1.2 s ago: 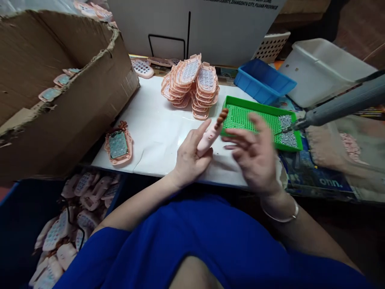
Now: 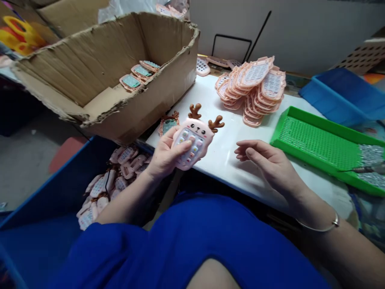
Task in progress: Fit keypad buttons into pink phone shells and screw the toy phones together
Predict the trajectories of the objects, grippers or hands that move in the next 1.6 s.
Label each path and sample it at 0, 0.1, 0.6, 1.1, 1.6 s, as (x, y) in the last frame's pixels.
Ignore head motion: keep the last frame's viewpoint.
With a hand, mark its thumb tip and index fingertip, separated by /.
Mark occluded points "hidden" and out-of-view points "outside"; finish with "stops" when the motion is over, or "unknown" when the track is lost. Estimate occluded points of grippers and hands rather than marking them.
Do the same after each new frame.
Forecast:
pink reindeer toy phone: (192, 143) (178, 141) (123, 172) hidden hidden
left hand: (193, 140)/(189, 133) (180, 139)/(175, 131) (123, 175)/(133, 165) (136, 165)/(136, 164) (177, 134)/(166, 114)
right hand: (244, 149)/(236, 146) (241, 150)/(234, 147) (226, 152)/(225, 150) (217, 143)/(215, 141) (263, 77)/(257, 79)

